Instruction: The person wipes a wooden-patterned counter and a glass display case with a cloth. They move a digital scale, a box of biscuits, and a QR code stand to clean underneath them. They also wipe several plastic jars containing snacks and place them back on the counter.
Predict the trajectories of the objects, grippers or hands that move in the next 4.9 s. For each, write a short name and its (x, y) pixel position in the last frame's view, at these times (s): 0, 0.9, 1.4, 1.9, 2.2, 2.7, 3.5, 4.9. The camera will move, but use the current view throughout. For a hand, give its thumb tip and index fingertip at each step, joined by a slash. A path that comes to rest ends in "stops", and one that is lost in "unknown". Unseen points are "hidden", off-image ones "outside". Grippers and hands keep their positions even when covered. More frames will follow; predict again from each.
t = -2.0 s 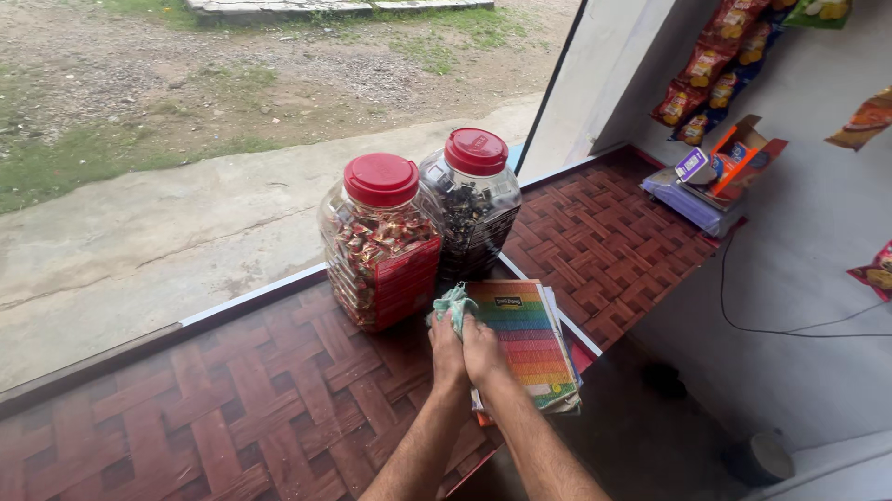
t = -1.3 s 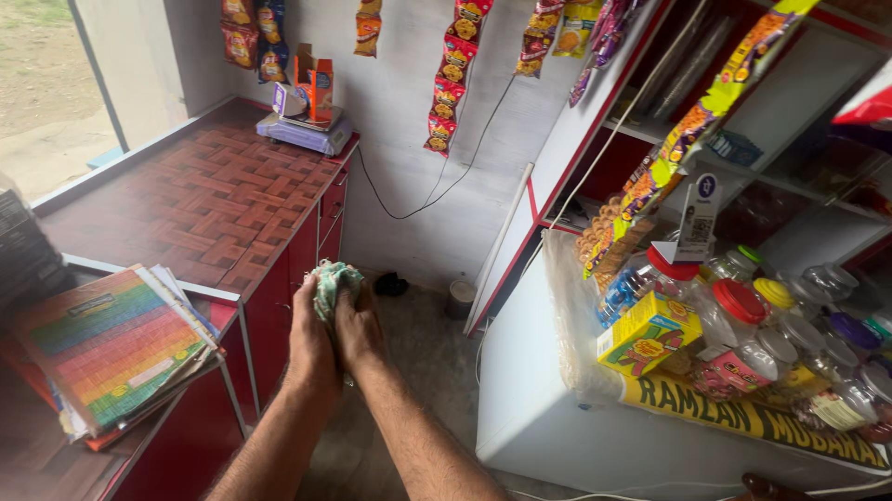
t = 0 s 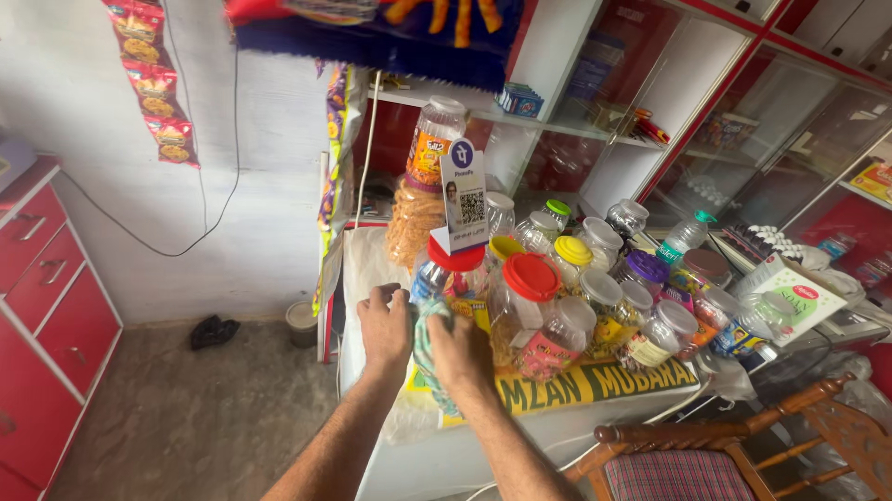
green striped cloth: (431, 348) (513, 307) (540, 270) (559, 297) outside hidden hidden hidden
red-lidded snack jar with white label: (520, 306) (512, 301) (555, 280) (593, 311) outside hidden hidden hidden
left hand: (399, 290)/(394, 283) (492, 314)/(484, 266) (529, 281)/(511, 235) (575, 304)/(456, 240) outside unknown
right hand: (431, 312)/(436, 326) (504, 303)/(533, 265) (542, 262)/(560, 234) (587, 262)/(586, 238) outside unknown

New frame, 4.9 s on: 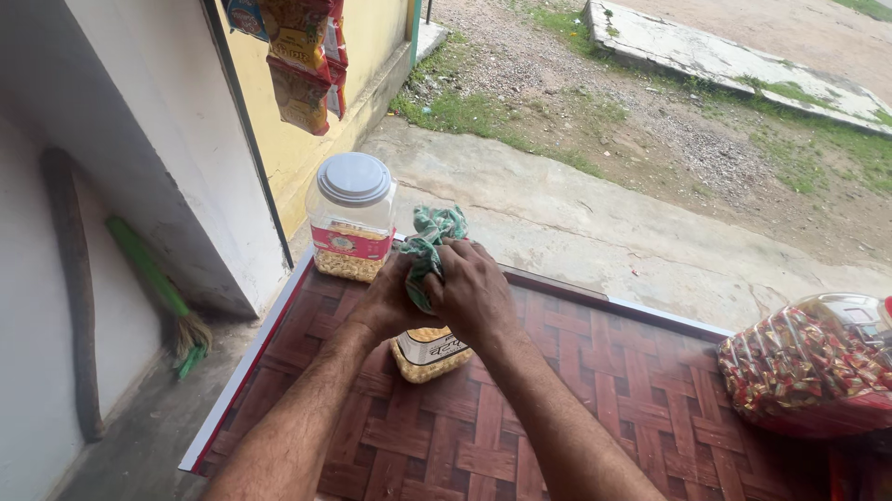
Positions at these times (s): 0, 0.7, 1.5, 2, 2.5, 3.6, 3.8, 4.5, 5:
green striped cloth: (431, 244) (499, 261) (468, 350) (499, 272) (506, 310) (488, 273) (506, 215) (477, 285) (487, 279)
red-lidded snack jar with white label: (429, 320) (447, 297) (451, 287) (448, 278) (441, 277) (442, 259) (440, 255) (446, 249) (450, 249)
left hand: (464, 323)/(446, 241) (486, 265)/(441, 230) (483, 257)/(450, 227) (472, 252)/(447, 224) (475, 250)/(444, 221) (469, 243)/(440, 198) (482, 233)/(427, 192) (473, 222)/(421, 195) (466, 216)/(410, 235)
right hand: (440, 267)/(453, 260) (502, 280)/(495, 266) (477, 297)/(462, 300) (483, 295)/(474, 277) (433, 322)/(461, 299) (475, 276)/(478, 262) (478, 268)/(483, 252) (441, 301)/(454, 293) (451, 291)/(483, 289)

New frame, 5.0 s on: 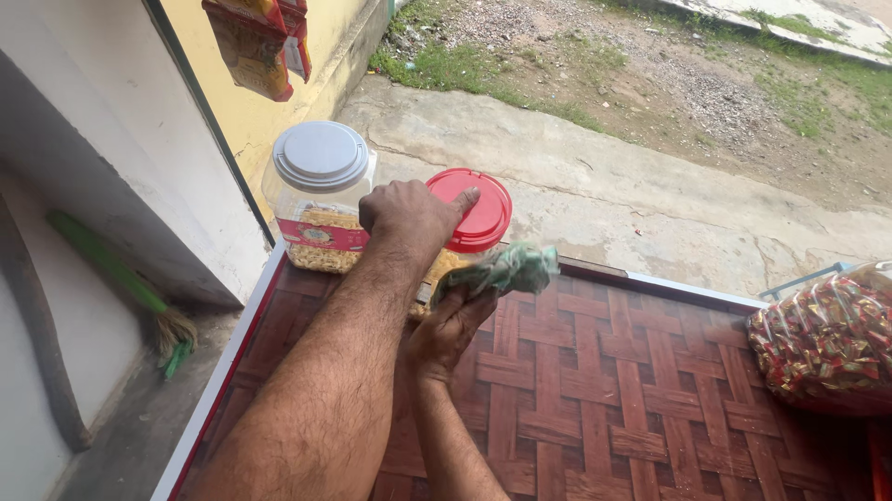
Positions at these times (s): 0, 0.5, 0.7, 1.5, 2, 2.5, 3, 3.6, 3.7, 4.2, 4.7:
green striped cloth: (502, 273) (470, 318) (460, 316) (455, 282) (449, 278) (444, 280) (419, 332) (657, 434) (749, 487) outside hidden
red-lidded snack jar with white label: (460, 244) (459, 235) (455, 232) (434, 217) (419, 215) (414, 211) (397, 227) (397, 227) (397, 227) hidden hidden
left hand: (477, 200)/(409, 225) (454, 185)/(426, 241) (453, 179)/(437, 248) (364, 283)/(316, 269) (346, 296)/(302, 254) (345, 309)/(300, 262) (398, 334)/(416, 342) (653, 408)/(618, 383) (759, 496)/(715, 444) outside unknown
right hand: (461, 290)/(497, 282) (434, 306)/(464, 294) (435, 312)/(470, 298) (428, 288)/(456, 260) (415, 292)/(440, 269) (407, 308)/(436, 278) (414, 381)/(414, 331) (716, 460)/(636, 434) outside/(719, 487) unknown

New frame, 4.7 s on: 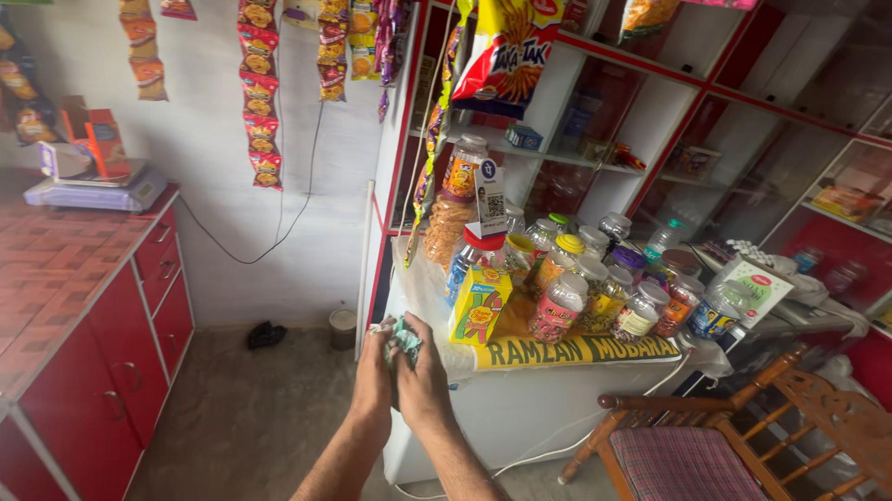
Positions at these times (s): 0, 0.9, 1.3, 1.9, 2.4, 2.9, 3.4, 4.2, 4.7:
green striped cloth: (400, 338) (468, 294) (520, 222) (498, 199) (479, 207) (469, 199) (441, 216) (461, 223) (456, 233)
small clear jar with orange label: (464, 167) (464, 167) (464, 167) (464, 167) (471, 171) (471, 169) (423, 204) (415, 275) (415, 275)
purple-lidded biscuit jar: (447, 231) (447, 231) (447, 231) (447, 231) (447, 231) (447, 231) (447, 231) (447, 231) (461, 195)
left hand: (378, 334)/(394, 324) (448, 280)/(462, 279) (479, 219)/(477, 212) (429, 187)/(427, 184) (454, 179)/(431, 172) (460, 170)/(440, 165) (407, 187)/(391, 199) (420, 242)/(403, 230) (434, 243)/(415, 214)
right hand: (397, 350)/(408, 318) (455, 295)/(463, 292) (523, 223)/(537, 210) (501, 193)/(510, 179) (479, 197)/(489, 176) (473, 190)/(481, 174) (442, 203)/(438, 200) (457, 225)/(462, 226) (451, 236)/(458, 218)

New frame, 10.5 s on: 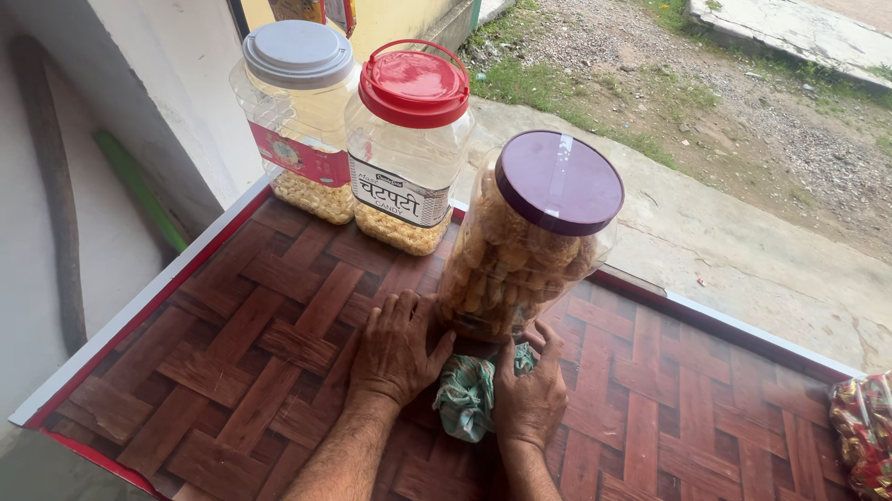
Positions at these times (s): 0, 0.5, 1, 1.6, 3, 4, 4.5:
green striped cloth: (470, 394) (468, 382) (463, 371) (475, 365) (442, 365) outside hidden
purple-lidded biscuit jar: (527, 239) (533, 223) (524, 208) (513, 198) (478, 200) hidden hidden
left hand: (455, 334)/(430, 304) (459, 344)/(458, 300) (439, 302)/(430, 246) (447, 286)/(423, 258) (418, 280)/(397, 264) outside unknown
right hand: (508, 338)/(541, 327) (481, 330)/(537, 310) (485, 314)/(531, 291) (486, 303)/(523, 264) (434, 383)/(451, 344) outside unknown

